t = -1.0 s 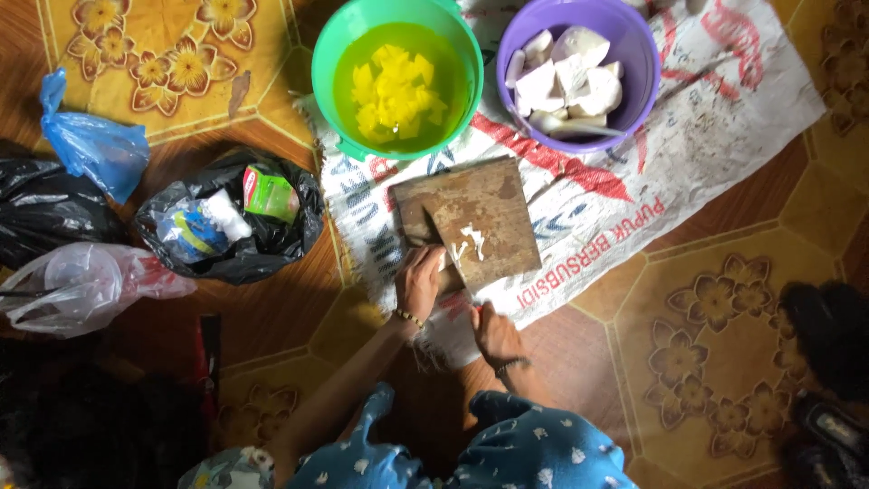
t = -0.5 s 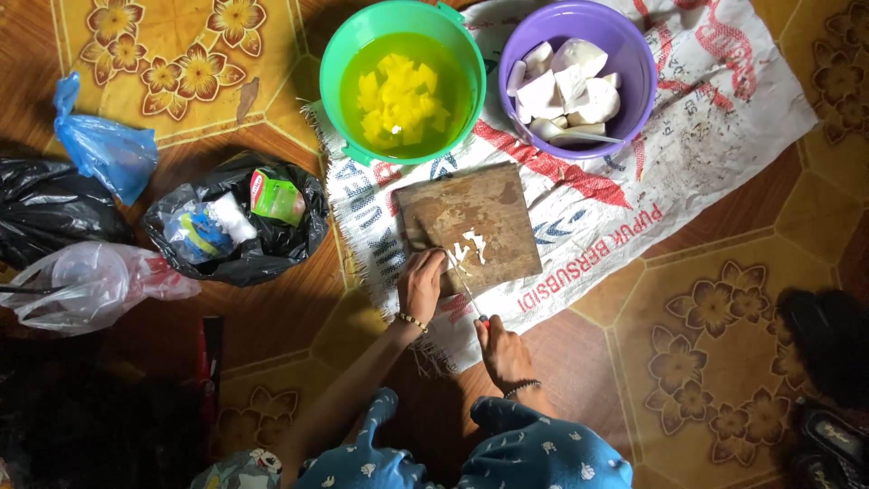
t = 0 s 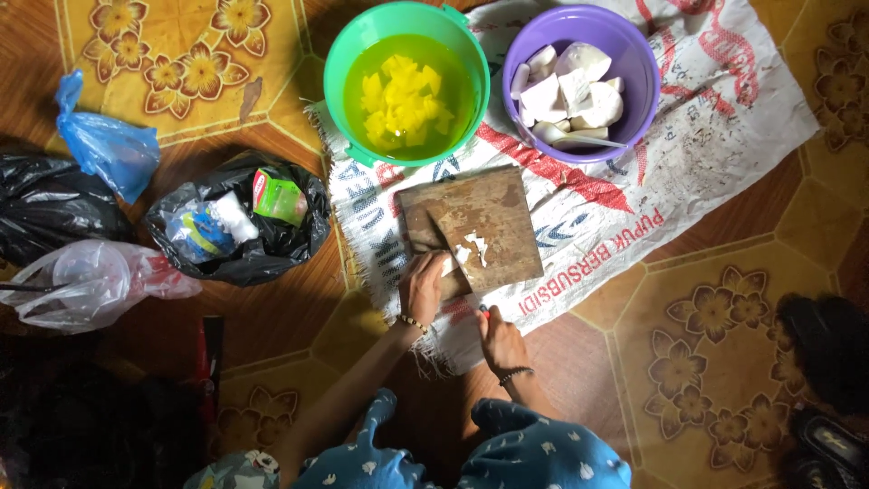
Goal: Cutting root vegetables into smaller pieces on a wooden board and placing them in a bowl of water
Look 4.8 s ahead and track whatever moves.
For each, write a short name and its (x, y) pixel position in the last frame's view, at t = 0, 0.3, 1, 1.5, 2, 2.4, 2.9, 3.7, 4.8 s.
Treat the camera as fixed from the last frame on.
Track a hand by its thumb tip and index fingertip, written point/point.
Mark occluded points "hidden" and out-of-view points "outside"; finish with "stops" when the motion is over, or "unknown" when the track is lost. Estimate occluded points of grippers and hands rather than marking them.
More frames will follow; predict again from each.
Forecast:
right hand: (474, 309)/(482, 321) (473, 323)/(484, 338) (472, 323)/(483, 336) (472, 313)/(481, 322) (469, 313)/(479, 318) (472, 326)/(483, 339) (475, 325)/(486, 336) (465, 300)/(475, 309) (467, 309)/(478, 319)

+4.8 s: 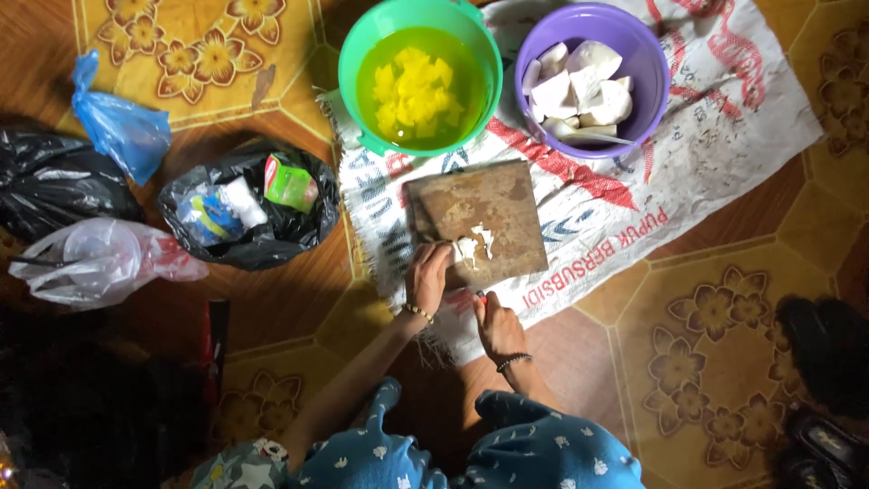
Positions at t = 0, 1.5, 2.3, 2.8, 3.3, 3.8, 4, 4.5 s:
kitchen knife: (459, 255) (452, 248) (449, 242) (459, 260) (474, 244) (467, 267) (465, 266) (450, 242)
right hand: (473, 298)/(482, 308) (465, 290)/(474, 300) (464, 279)/(475, 291) (467, 299)/(478, 313) (489, 286)/(494, 298) (479, 307)/(487, 322) (473, 311)/(484, 322) (466, 286)/(476, 296)

